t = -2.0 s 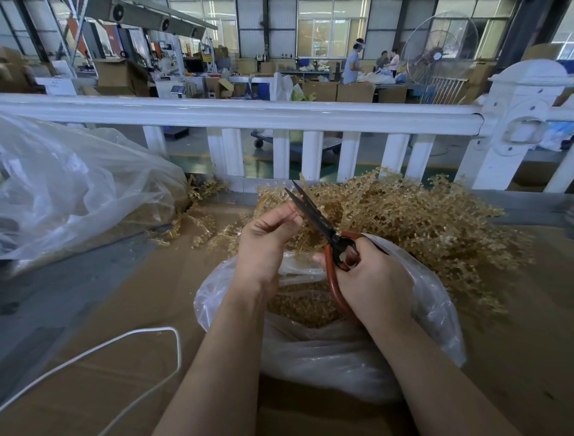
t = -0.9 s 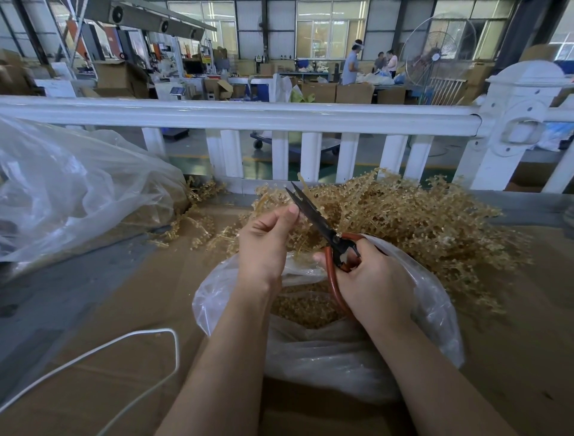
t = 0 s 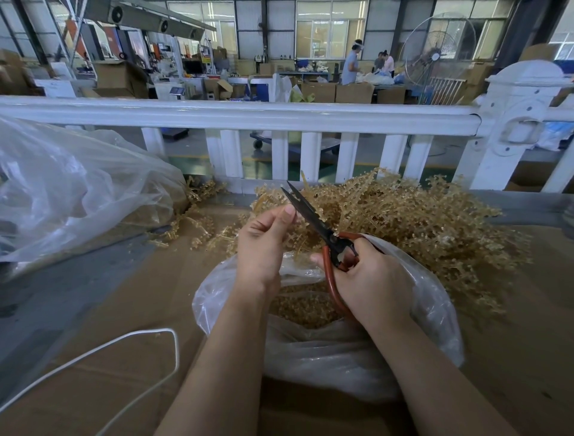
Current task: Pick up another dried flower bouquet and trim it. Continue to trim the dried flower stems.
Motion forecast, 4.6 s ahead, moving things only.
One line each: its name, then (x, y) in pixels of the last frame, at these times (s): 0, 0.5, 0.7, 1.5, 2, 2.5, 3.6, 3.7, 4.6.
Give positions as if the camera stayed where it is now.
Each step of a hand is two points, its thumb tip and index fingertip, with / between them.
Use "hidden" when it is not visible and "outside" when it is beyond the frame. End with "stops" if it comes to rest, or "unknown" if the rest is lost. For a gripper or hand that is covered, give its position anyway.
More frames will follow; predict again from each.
red-handled scissors: (333, 241) (333, 240) (333, 240) (342, 238) (356, 229) (356, 229) (335, 238) stops
golden dried flower sprig: (300, 206) (297, 208) (297, 208) (288, 206) (322, 225) (334, 222) (298, 218) (298, 218) (303, 219)
left hand: (297, 211)/(305, 213) (292, 210)/(303, 214) (292, 209)/(301, 215) (292, 213)/(301, 221) (326, 235)/(330, 249) (322, 223)/(324, 245) (299, 209)/(307, 223) (300, 212)/(308, 219) (300, 214)/(311, 213)
right hand: (314, 255)/(350, 269) (316, 253)/(350, 270) (317, 252)/(351, 271) (319, 248)/(339, 265) (332, 240)/(331, 239) (328, 244)/(330, 242) (311, 258)/(341, 253) (311, 258)/(341, 253) (309, 257)/(339, 258)

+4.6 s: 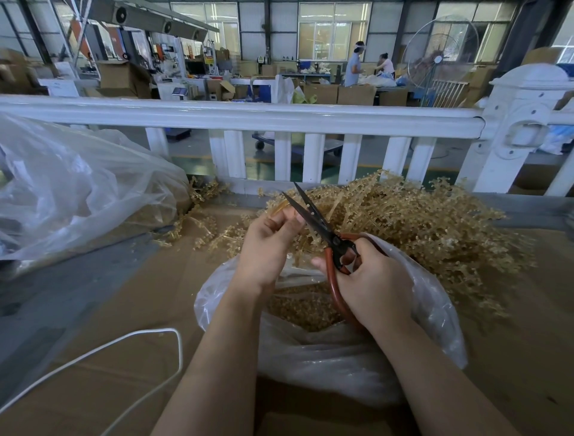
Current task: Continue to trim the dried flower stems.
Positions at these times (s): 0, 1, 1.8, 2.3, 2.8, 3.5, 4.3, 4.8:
red-handled scissors: (336, 242) (339, 241) (338, 241) (339, 241) (338, 241) (343, 237) (364, 231) (372, 230)
golden dried flower sprig: (307, 220) (308, 226) (310, 230) (311, 232) (311, 233) (311, 230) (325, 235) (328, 233)
left hand: (304, 215)/(314, 215) (308, 210)/(319, 212) (306, 220)/(310, 226) (306, 219)/(314, 220) (306, 218)/(312, 221) (320, 230)/(321, 228) (305, 229)/(317, 225) (342, 250)/(332, 266)
right hand: (312, 259)/(342, 260) (323, 254)/(349, 267) (318, 256)/(341, 258) (317, 257)/(345, 261) (318, 254)/(347, 267) (327, 248)/(333, 261) (339, 241)/(341, 246) (341, 239)/(343, 245)

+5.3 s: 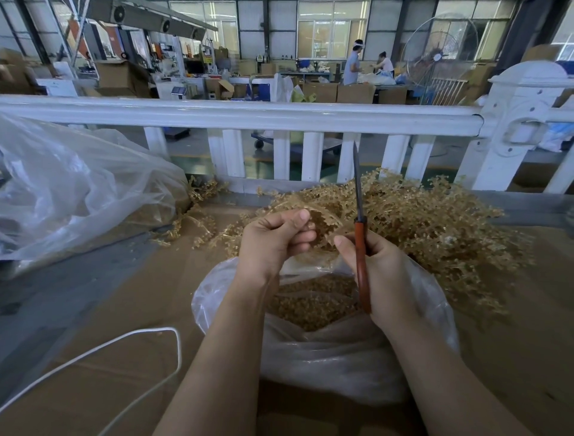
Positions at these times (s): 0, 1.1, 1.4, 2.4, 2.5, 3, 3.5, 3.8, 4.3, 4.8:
red-handled scissors: (361, 227) (337, 240) stops
left hand: (308, 214)/(312, 218) (304, 223)/(306, 209) (306, 220)/(307, 206) (301, 220)/(303, 208) (300, 221)/(303, 207) (299, 221)/(302, 207) (302, 223)/(307, 216) (303, 225)/(308, 216) (302, 227)/(304, 220) (302, 230)/(307, 222)
right hand: (338, 236)/(341, 251) (314, 258)/(350, 258) (319, 253)/(353, 262) (312, 259)/(347, 265) (312, 259)/(344, 264) (312, 259)/(350, 267) (315, 256)/(347, 265) (314, 258)/(350, 269) (316, 255)/(350, 257) (316, 257)/(351, 266)

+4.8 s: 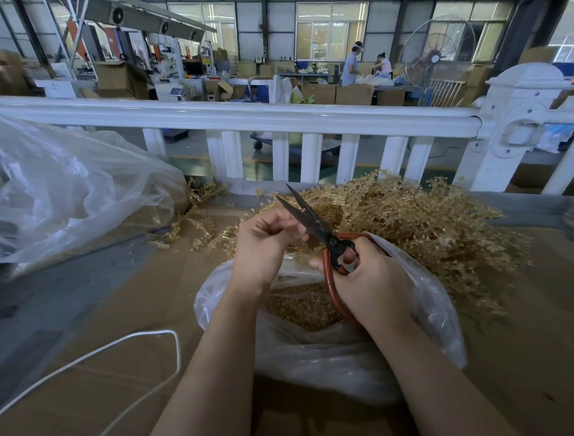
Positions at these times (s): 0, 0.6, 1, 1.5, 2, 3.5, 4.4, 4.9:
red-handled scissors: (333, 242) (333, 242) (336, 242) (347, 239) (340, 240) (333, 245) (347, 238) (341, 238)
golden dried flower sprig: (319, 218) (321, 216) (330, 223) (329, 238) (325, 237) (323, 223) (327, 226) (328, 233)
left hand: (301, 232)/(306, 224) (302, 231)/(303, 226) (310, 241)/(310, 233) (328, 256)/(327, 244) (323, 236)/(324, 245) (300, 221)/(311, 223) (324, 236)/(320, 236) (319, 232)/(321, 236)
right hand: (314, 259)/(349, 268) (312, 262)/(349, 268) (317, 257)/(343, 271) (332, 247)/(338, 261) (327, 252)/(333, 264) (312, 260)/(343, 266) (327, 248)/(334, 259) (324, 255)/(331, 265)

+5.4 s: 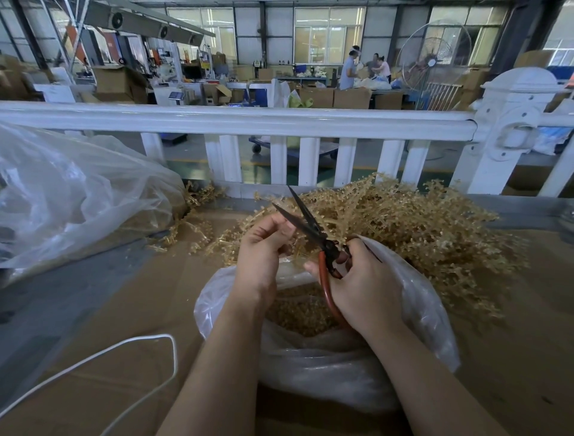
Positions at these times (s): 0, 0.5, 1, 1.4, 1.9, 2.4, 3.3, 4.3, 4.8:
left hand: (294, 226)/(301, 225) (293, 228)/(303, 228) (292, 228)/(301, 229) (295, 234)/(296, 238) (297, 236)/(300, 238) (288, 223)/(293, 218) (291, 225)/(302, 224) (291, 223)/(301, 219) (286, 221)/(296, 222)
right hand: (305, 262)/(341, 266) (309, 265)/(346, 271) (306, 267)/(345, 272) (308, 264)/(345, 273) (309, 265)/(348, 276) (305, 264)/(348, 277) (307, 263)/(345, 267) (309, 263)/(347, 272) (304, 268)/(345, 275)

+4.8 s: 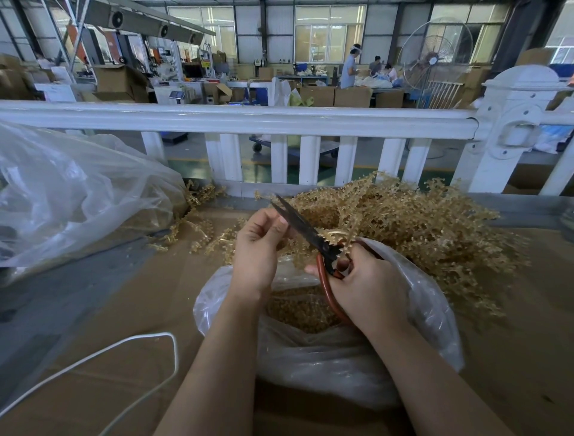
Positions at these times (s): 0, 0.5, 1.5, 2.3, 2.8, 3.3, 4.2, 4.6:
red-handled scissors: (326, 249) (327, 256) (365, 234) (360, 236) (358, 234) (362, 234) (356, 234) (363, 233)
golden dried flower sprig: (323, 234) (287, 232) (323, 242) (324, 250) (318, 242) (315, 245) (321, 247) (326, 244)
left hand: (286, 220)/(296, 221) (255, 214)/(265, 213) (324, 234)/(288, 225) (331, 274)/(326, 271) (325, 276)/(328, 274) (340, 243)/(334, 257) (300, 213)/(317, 234) (310, 231)/(325, 226)
right hand: (304, 267)/(344, 274) (307, 271)/(328, 270) (340, 246)/(339, 258) (336, 244)/(333, 251) (331, 248)/(332, 241) (336, 250)/(336, 245) (333, 254)/(332, 251) (341, 251)/(339, 246)

